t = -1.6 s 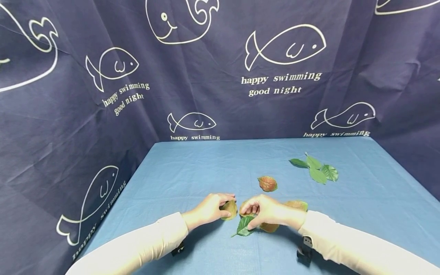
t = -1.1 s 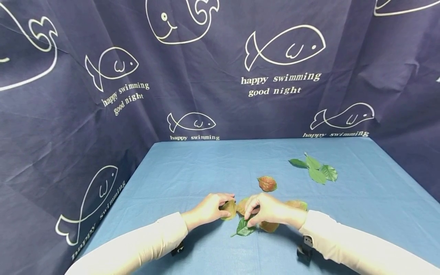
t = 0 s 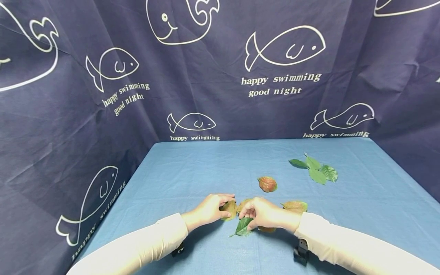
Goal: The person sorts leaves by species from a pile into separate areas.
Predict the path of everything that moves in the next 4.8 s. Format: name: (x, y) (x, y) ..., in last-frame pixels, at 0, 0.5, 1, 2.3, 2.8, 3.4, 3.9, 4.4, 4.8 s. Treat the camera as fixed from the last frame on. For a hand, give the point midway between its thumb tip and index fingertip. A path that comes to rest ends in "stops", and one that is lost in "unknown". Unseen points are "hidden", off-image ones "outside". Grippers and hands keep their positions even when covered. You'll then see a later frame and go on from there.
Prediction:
dark green veined leaf: (243, 226) (245, 225) (244, 220) (251, 204) (255, 198) (261, 190) (268, 184) (273, 181) (277, 179)
right hand: (248, 226) (250, 225) (250, 223) (257, 210) (265, 205) (269, 197) (276, 189) (279, 185) (281, 181)

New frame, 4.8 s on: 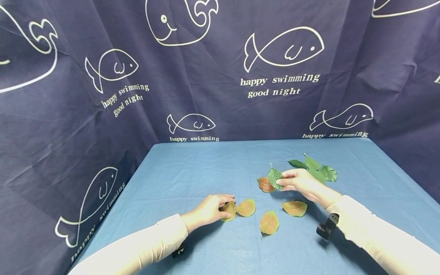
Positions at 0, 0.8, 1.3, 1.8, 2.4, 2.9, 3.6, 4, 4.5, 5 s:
dark green veined leaf: (276, 180) (286, 177) (295, 176) (301, 177) stops
right hand: (280, 182) (293, 177) (301, 176) (308, 178) (310, 179) (312, 179) (311, 173) (318, 167) (320, 169) (312, 183)

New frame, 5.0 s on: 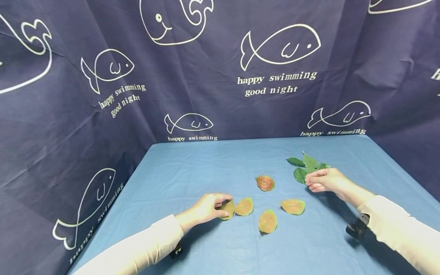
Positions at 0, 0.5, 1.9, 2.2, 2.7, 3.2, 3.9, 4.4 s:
yellow-orange pointed leaf: (293, 206) (293, 206) (293, 199) (288, 194) (277, 175) (263, 160) (254, 155) (249, 156)
right hand: (310, 181) (304, 196) (299, 197) (294, 193) (283, 174) (270, 159) (262, 154) (258, 155)

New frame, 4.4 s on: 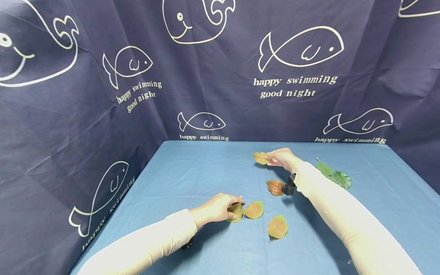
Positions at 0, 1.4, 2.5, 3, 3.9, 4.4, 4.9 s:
right hand: (271, 157) (272, 156) (276, 159) (276, 169) (284, 190) stops

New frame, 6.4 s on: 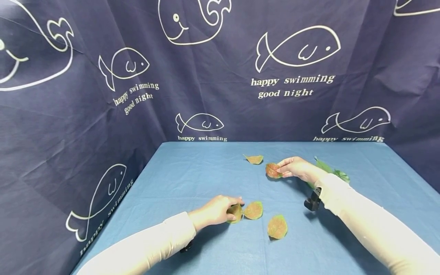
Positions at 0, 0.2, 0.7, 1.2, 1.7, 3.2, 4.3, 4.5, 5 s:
reddish-brown leaf: (274, 170) (273, 170) (273, 162) (271, 160) stops
right hand: (280, 171) (280, 170) (281, 161) (278, 159) (278, 158) (280, 186) (282, 224) stops

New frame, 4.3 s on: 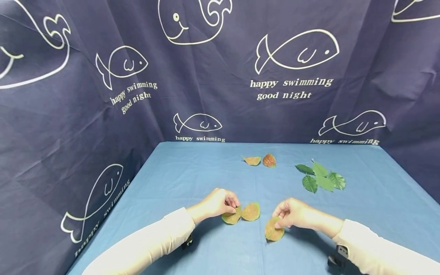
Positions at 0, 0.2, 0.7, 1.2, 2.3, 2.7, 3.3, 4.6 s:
yellow-orange oval leaf: (274, 229) (275, 229) (276, 226) (276, 205) (263, 170) stops
right hand: (279, 225) (279, 226) (279, 223) (279, 204) (271, 169) (271, 168) (271, 168) (260, 193)

